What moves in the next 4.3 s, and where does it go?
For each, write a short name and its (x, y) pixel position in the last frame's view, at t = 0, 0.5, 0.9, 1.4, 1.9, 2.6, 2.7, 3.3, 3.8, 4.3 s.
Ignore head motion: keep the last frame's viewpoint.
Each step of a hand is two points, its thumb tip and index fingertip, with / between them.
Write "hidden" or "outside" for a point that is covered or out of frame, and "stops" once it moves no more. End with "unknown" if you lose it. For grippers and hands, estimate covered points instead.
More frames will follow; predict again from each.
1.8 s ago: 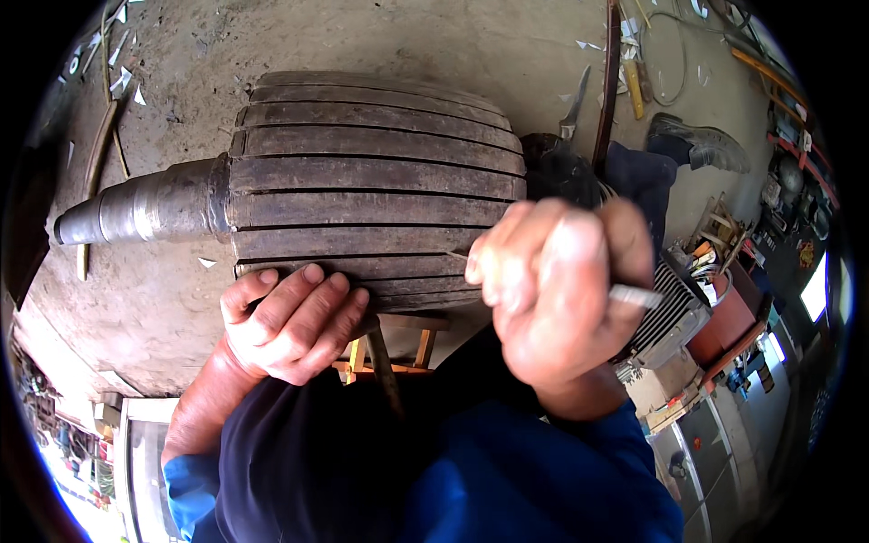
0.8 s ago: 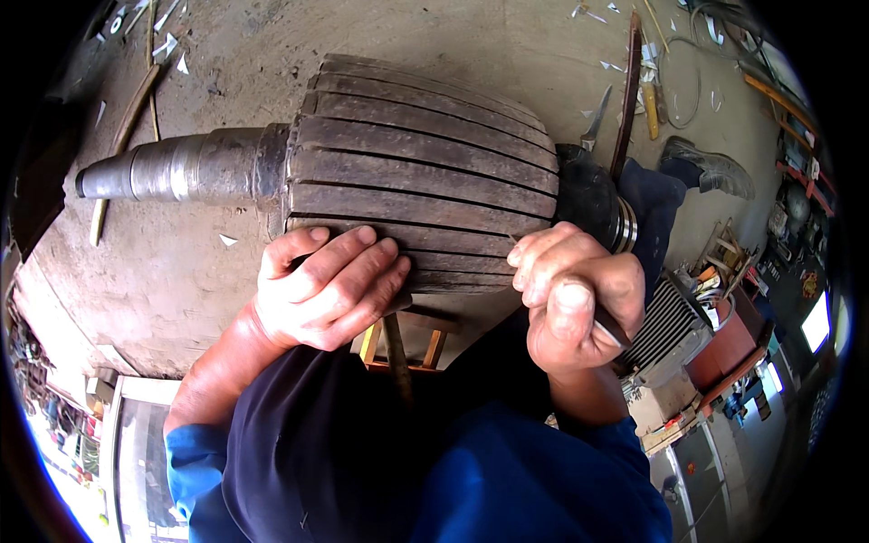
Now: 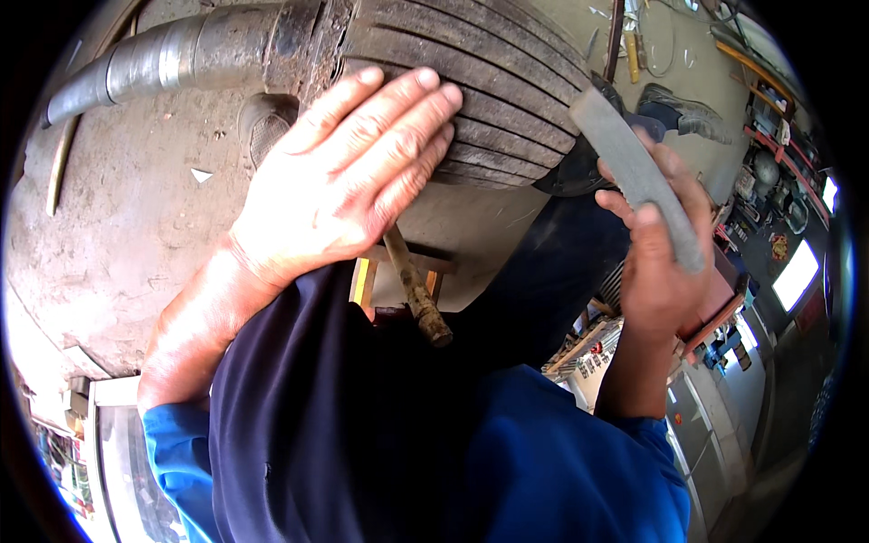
flat steel saw blade: (635, 176) (595, 200) (615, 154) (573, 189) (608, 151) (582, 131) (592, 147) (504, 179) hidden hidden
left hand: (402, 173)/(442, 128) (434, 178)/(480, 144) (425, 173)/(474, 143) (437, 182)/(480, 150) (449, 182)/(490, 151) (444, 184)/(480, 155) (446, 182)/(483, 155) (416, 184)/(434, 158) (345, 161)/(366, 131) (311, 164)/(332, 113)
right hand: (651, 201)/(657, 148) (586, 205)/(600, 185) (603, 150)/(604, 132) (571, 196)/(572, 160) (598, 153)/(590, 116) (567, 135)/(559, 97) (577, 152)/(574, 115) (497, 178)/(498, 116) (390, 120)/(421, 126) (367, 70)/(378, 73)

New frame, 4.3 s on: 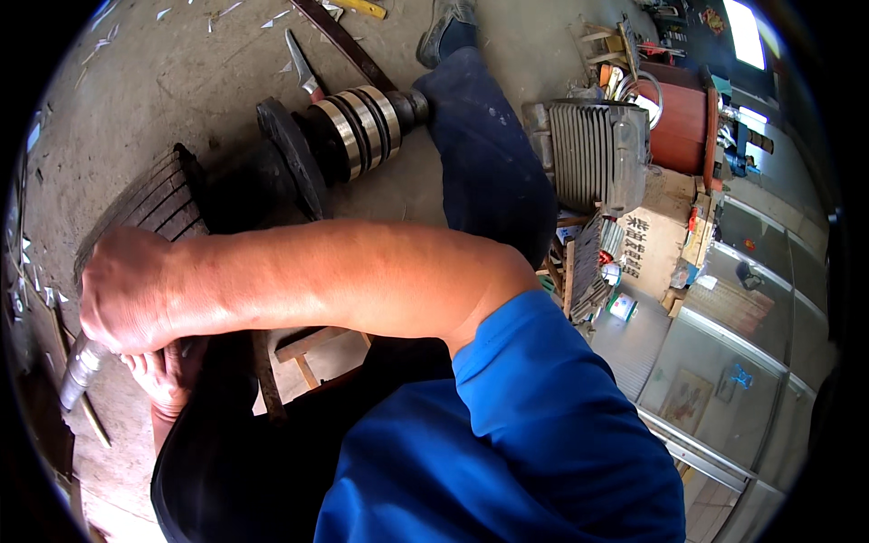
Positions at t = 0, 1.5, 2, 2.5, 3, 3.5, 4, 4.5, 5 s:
flat steel saw blade: hidden (157, 341) (149, 355) (134, 347) (138, 297) (247, 220) (200, 262) (194, 254) (205, 240)
left hand: (194, 335)/(162, 315) (224, 332)/(212, 298) (236, 339)/(229, 307) (232, 337)/(222, 307) (226, 329)/(209, 292) (216, 341)/(213, 310) (224, 345)/(210, 307) (237, 341)/(221, 302) (236, 338)/(224, 299)
right hand: (118, 328)/(128, 315) (165, 338)/(141, 328) (165, 362)/(134, 351) (150, 354)/(116, 337) (153, 308)/(126, 297) (284, 201)/(250, 191) (224, 245)/(212, 236) (211, 247)/(195, 239) (227, 232)/(204, 227)

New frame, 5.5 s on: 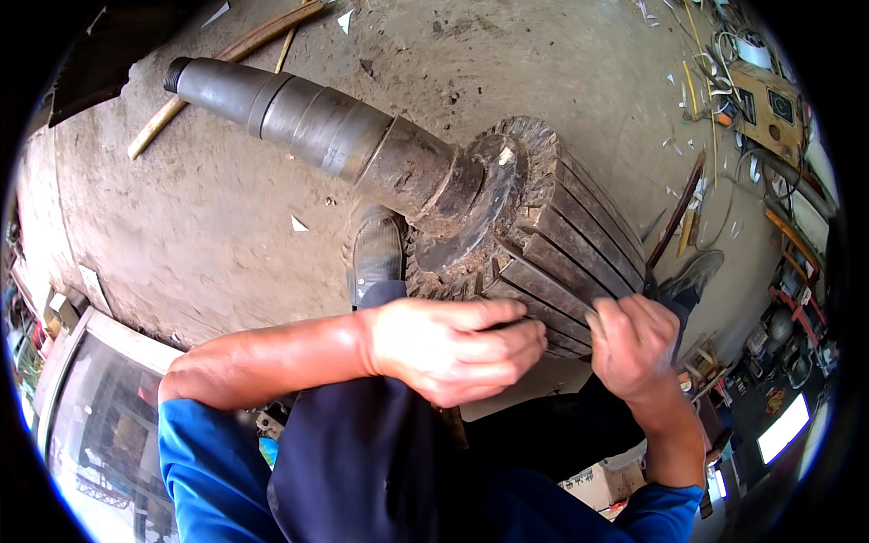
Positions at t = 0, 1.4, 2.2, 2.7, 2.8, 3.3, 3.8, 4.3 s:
flat steel saw blade: (568, 291) (624, 333) (574, 333) (606, 289) (607, 282) (605, 285) (603, 291) (643, 261)
left hand: (492, 364)/(522, 348) (468, 325)/(485, 263) (478, 363)/(519, 344) (486, 356)/(527, 341) (485, 345)/(529, 333) (480, 358)/(527, 339) (484, 352)/(527, 337) (481, 349)/(521, 338)
right hand: (592, 317)/(599, 303) (623, 383)/(665, 383) (583, 460)/(592, 447) (591, 322)/(625, 282) (594, 313)/(618, 274) (579, 303)/(588, 264) (578, 308)/(584, 264) (627, 276)/(638, 260)

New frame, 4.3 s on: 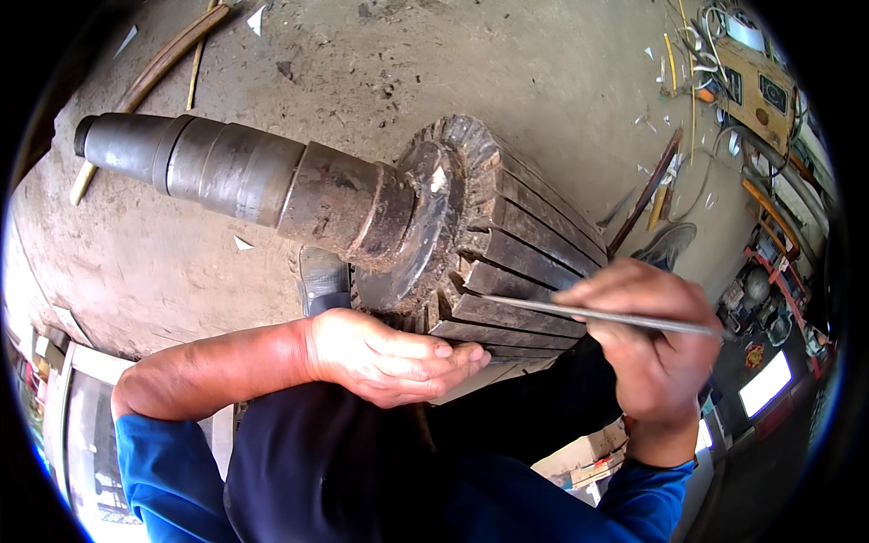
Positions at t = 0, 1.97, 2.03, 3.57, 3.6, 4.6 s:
flat steel saw blade: (597, 315) (561, 386) (587, 377) (650, 405) (659, 387) (633, 329)
left hand: (433, 369)/(473, 356) (406, 378)/(434, 360) (402, 379)/(430, 362) (469, 370)/(482, 353) (469, 372)/(480, 355) (455, 388)/(468, 363)
right hand: (578, 329)/(592, 315) (546, 374)/(573, 352) (558, 376)/(584, 357) (631, 399)/(650, 393) (638, 390)/(657, 383) (607, 359)/(620, 321)

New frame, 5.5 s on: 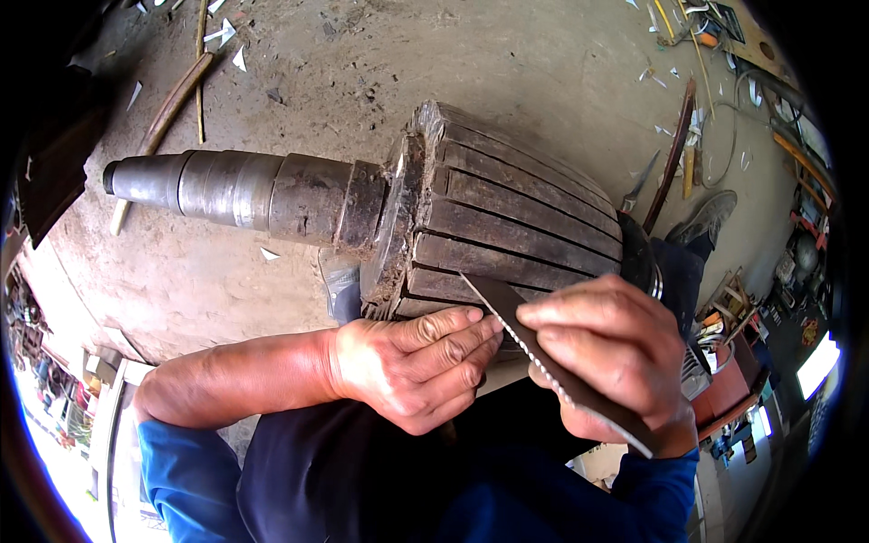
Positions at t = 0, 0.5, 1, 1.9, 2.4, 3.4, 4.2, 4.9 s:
flat steel saw blade: (554, 364) (534, 351) (523, 318) (539, 262) (562, 336) (623, 321) (544, 279) (521, 257)
left hand: (455, 373)/(463, 356) (450, 382)/(465, 361) (464, 386)/(480, 357) (478, 379)/(476, 362) (477, 374)/(478, 357) (461, 362)/(453, 360) (475, 372)/(476, 355) (403, 332)/(398, 329)
right hand: (525, 368)/(541, 333) (501, 352)/(514, 320) (492, 313)/(490, 287) (494, 273)/(493, 256) (548, 353)/(559, 323) (635, 335)/(641, 317) (574, 310)/(579, 295) (557, 292)/(561, 280)

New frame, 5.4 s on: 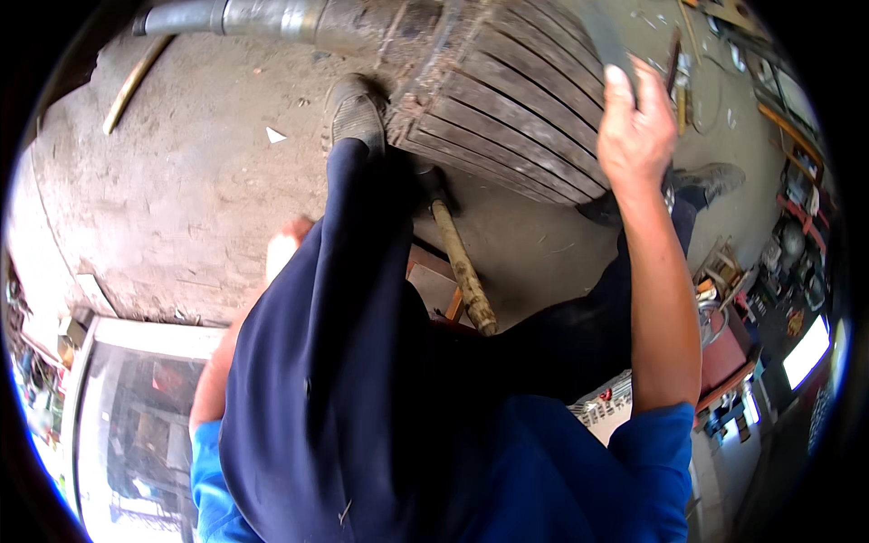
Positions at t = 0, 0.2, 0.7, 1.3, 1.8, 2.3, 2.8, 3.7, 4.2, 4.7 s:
flat steel saw blade: (606, 41) (603, 35) (476, 177) (530, 239) (567, 289) (704, 269) hidden hidden hidden hidden
hammer with worn wooden handle: (454, 251) (454, 251) (454, 251) (569, 348) (623, 398) (704, 350) hidden hidden hidden hidden
small wooden stool: (432, 278) (432, 278) (472, 295) (465, 292) (458, 289) (468, 331) (494, 371) stops
left hand: (297, 222)/(294, 202) (297, 265)/(294, 251) (306, 235)/(305, 224) (335, 244)/(336, 235) (301, 242)/(301, 234) (277, 242)/(276, 234) (172, 226)/(171, 215) (643, 373)/(680, 351) (646, 407)/(683, 383) (564, 267)/(547, 236)
right hand: (611, 67)/(621, 58) (606, 61)/(614, 59) (483, 210)/(477, 206) (429, 197)/(424, 197) (583, 308)/(584, 268) (706, 295)/(699, 278) (547, 255)/(539, 251) (526, 258)/(521, 256) (528, 266)/(524, 265) (539, 273)/(534, 273)

